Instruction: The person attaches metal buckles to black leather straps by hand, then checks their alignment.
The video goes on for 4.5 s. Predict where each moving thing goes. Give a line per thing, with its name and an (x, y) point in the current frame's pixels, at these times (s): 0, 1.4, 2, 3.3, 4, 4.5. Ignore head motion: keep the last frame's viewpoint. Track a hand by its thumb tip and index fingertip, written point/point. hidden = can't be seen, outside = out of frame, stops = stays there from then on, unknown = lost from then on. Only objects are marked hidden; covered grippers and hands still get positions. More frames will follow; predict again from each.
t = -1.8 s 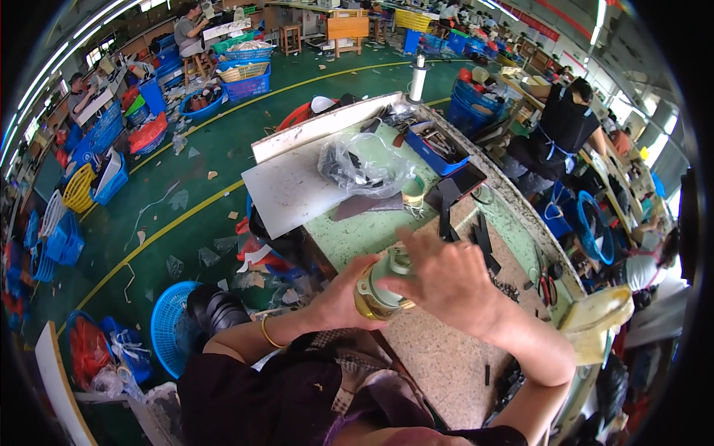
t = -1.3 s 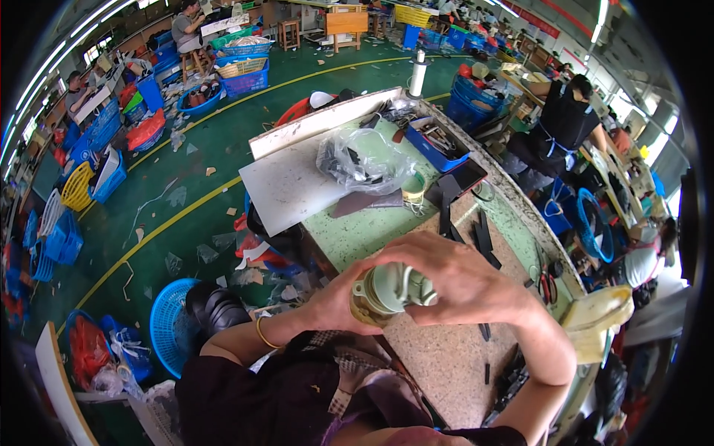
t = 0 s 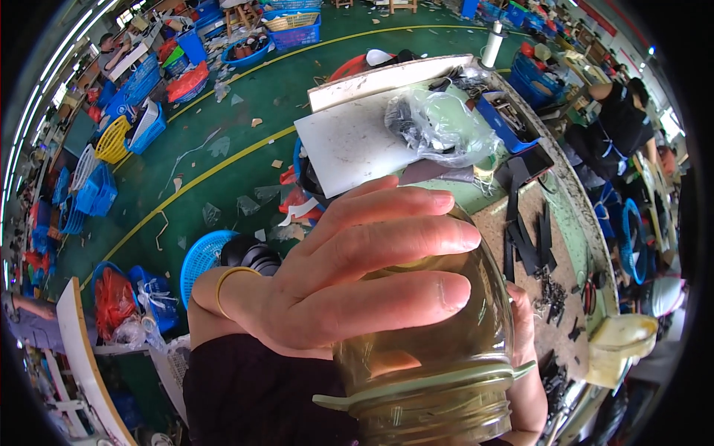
glass tea jar: (430, 329) (403, 314) (404, 315) (401, 307) (393, 289) (400, 286)
left hand: (435, 354)/(439, 290) (446, 326)/(430, 339) (436, 327)/(454, 357) (429, 326)/(432, 353) (396, 324)/(414, 246) (401, 318)/(420, 243)
right hand: (512, 282)/(482, 275) (503, 290)/(474, 281) (501, 293)/(473, 283) (499, 292)/(471, 279) (451, 315)/(432, 262) (447, 309)/(430, 247)

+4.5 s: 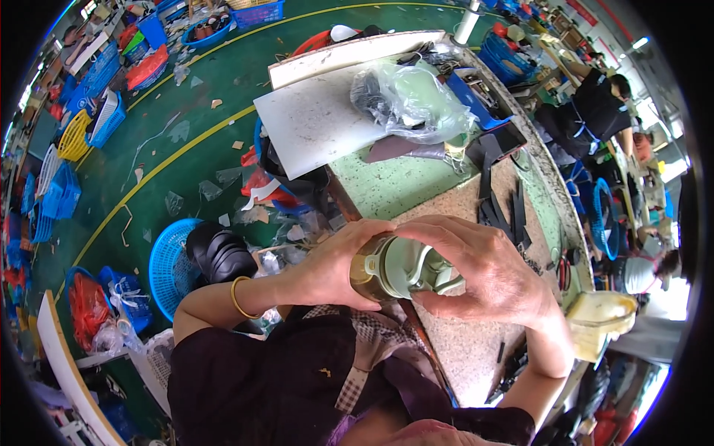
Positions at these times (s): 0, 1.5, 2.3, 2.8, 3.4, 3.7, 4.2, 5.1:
glass tea jar: (374, 271) (375, 296) (380, 307) (384, 299) (385, 272) (378, 274) (388, 245) (435, 75)
pale green jar lid: (417, 268) (419, 296) (429, 319) (432, 294) (438, 257) (418, 259) (421, 241) (450, 58)
left hand: (377, 305)/(393, 226) (376, 336)/(419, 265) (374, 348)/(429, 289) (388, 337)/(429, 267) (388, 309)/(418, 232) (381, 305)/(414, 229) (389, 280)/(413, 206) (377, 242)/(383, 235)
right hand: (429, 297)/(408, 233) (406, 327)/(414, 259) (422, 364)/(427, 269) (430, 323)/(446, 257) (431, 317)/(420, 237) (420, 308)/(415, 240) (407, 272)/(426, 206) (438, 61)/(457, 44)

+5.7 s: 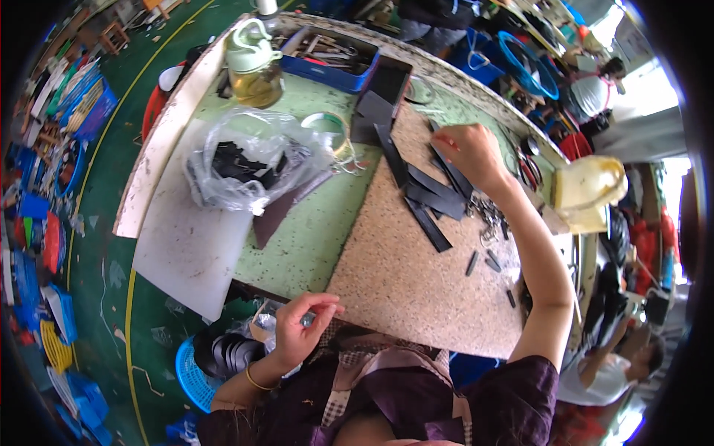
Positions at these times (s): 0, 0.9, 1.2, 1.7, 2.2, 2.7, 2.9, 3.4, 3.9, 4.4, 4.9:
metal chain buckle: hidden hidden (491, 230) (480, 304) (472, 309) (469, 317) (475, 321) (483, 314) (472, 310) (472, 296) (481, 310)
short black leather strip: (511, 299) (511, 299) (511, 299) (511, 299) (511, 299) (498, 295) (500, 293) (484, 299) (480, 309) (491, 308) (490, 307)
left hand: (332, 306)/(334, 301) (429, 336)/(432, 330) (454, 321)/(456, 316) (479, 296)/(481, 292) (466, 306)/(468, 300) (469, 306)/(471, 302) (477, 309)/(480, 306) (483, 307)/(484, 300) (476, 305)/(476, 298) (469, 294)/(473, 285) (474, 314)/(479, 305)
right hand: (435, 142)/(435, 137) (475, 228)/(483, 219) (492, 242)/(497, 226) (481, 317)/(483, 294) (497, 314)/(502, 304) (503, 306)/(507, 297) (502, 300)/(506, 294) (481, 309)/(483, 305) (482, 310)/(484, 306) (492, 316)/(495, 309) (487, 314)/(492, 309)

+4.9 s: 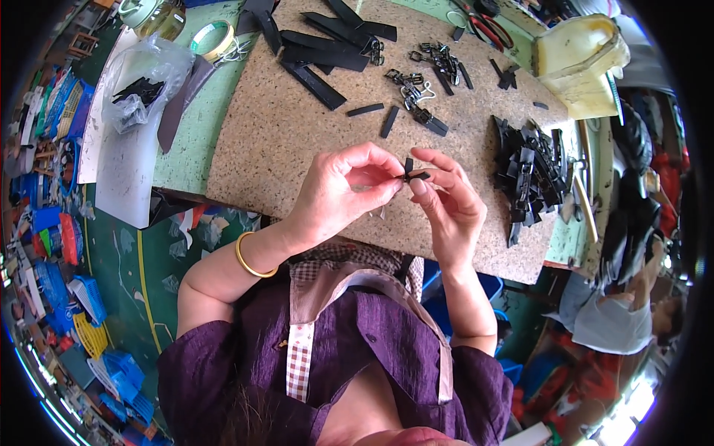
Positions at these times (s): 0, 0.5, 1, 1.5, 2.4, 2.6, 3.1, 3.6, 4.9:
metal chain buckle: (399, 181) (411, 190) (422, 200) (407, 198) (368, 195) (376, 201) (372, 207) (371, 207) (376, 226)
short black leather strip: (414, 175) (429, 178) (432, 186) (399, 175) hidden hidden hidden hidden hidden
wide black leather strap: (326, 58) (326, 58) (328, 48) (302, 114) (352, 182) (360, 188) (362, 194) (359, 197) (366, 216)
left hand: (392, 188)/(396, 173) (378, 141)/(381, 129) (299, 45)/(295, 40) (277, 110)/(272, 104) (336, 179)/(338, 165) (347, 182)/(350, 172) (351, 199)/(354, 179) (350, 208)/(352, 184) (351, 211)/(360, 203)
right hand: (411, 187)/(416, 177) (425, 190)/(434, 175) (430, 191)/(436, 178) (395, 180)/(397, 164) (364, 202)/(372, 184) (372, 209)/(387, 192) (371, 213)/(381, 199) (367, 214)/(371, 200) (383, 221)/(375, 209)

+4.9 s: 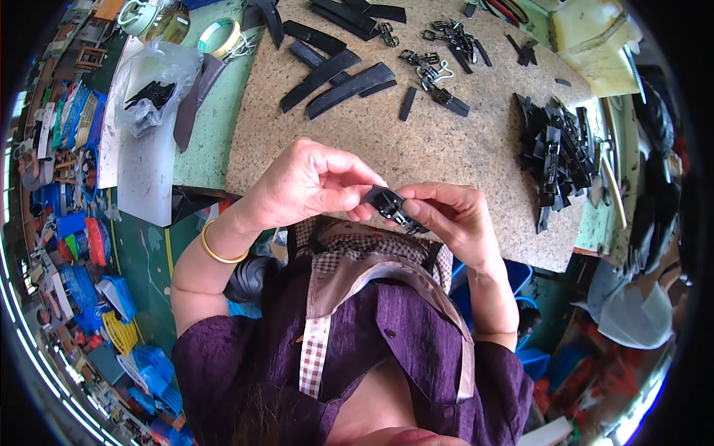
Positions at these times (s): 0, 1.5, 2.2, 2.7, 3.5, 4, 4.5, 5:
metal chain buckle: (397, 214) (321, 158) (373, 176) (396, 177) (406, 194) (417, 202) (428, 211) (406, 225)
wide black leather strap: (387, 204) (286, 159) (344, 159) (371, 174) (387, 178) (391, 188) (414, 200) (406, 220)
short black leather strip: hidden (375, 111) (386, 175) (403, 168) hidden hidden hidden hidden
left hand: (369, 199)/(380, 190) (314, 158)/(326, 143) (374, 176)/(374, 156) (389, 186)/(387, 167) (381, 176)/(381, 159) (380, 199)/(383, 180) (387, 203)/(388, 193) (386, 210)/(392, 204)
right hand: (404, 209)/(396, 196) (389, 111)/(389, 102) (395, 195)/(399, 183) (403, 180)/(405, 171) (408, 201)/(428, 179) (402, 201)/(421, 183) (402, 196)/(410, 188) (403, 219)/(403, 205)

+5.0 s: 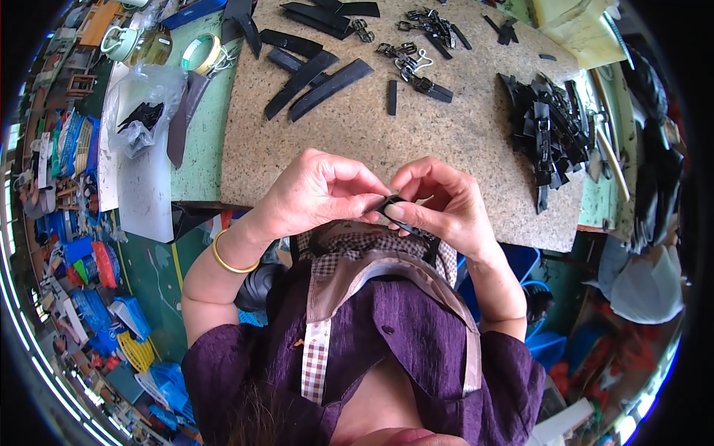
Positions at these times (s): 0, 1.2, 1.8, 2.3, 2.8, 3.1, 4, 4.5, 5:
metal chain buckle: (398, 217) (540, 140) (521, 149) (498, 159) stops
wide black leather strap: (396, 212) (549, 130) (498, 159) stops
metal chain buckle: (407, 70) hidden (386, 82) (366, 119) (381, 166) (388, 159) (398, 155) (405, 177) (378, 185)
short black leather strip: hidden hidden (426, 90) (406, 139) (397, 144) (397, 143) (424, 124) (405, 145) hidden
wide black leather strap: (330, 88) (330, 88) (330, 88) (330, 88) (330, 88) (330, 88) (355, 69) (367, 160) (375, 165)
left hand: (376, 204)/(382, 198) (439, 107)/(432, 94) (363, 89)/(373, 88) (361, 123)/(365, 114) (387, 162)/(386, 147) (383, 165)/(383, 152) (348, 77)/(350, 63) (357, 136)/(359, 119) (364, 161)/(365, 150)
right hand: (395, 212)/(393, 198) (544, 130)/(555, 112) (438, 85)/(434, 82) (418, 151)/(418, 140) (401, 162)/(407, 150) (399, 159)/(400, 149) (428, 134)/(423, 126) (410, 152)/(401, 150) (383, 182)/(387, 178)

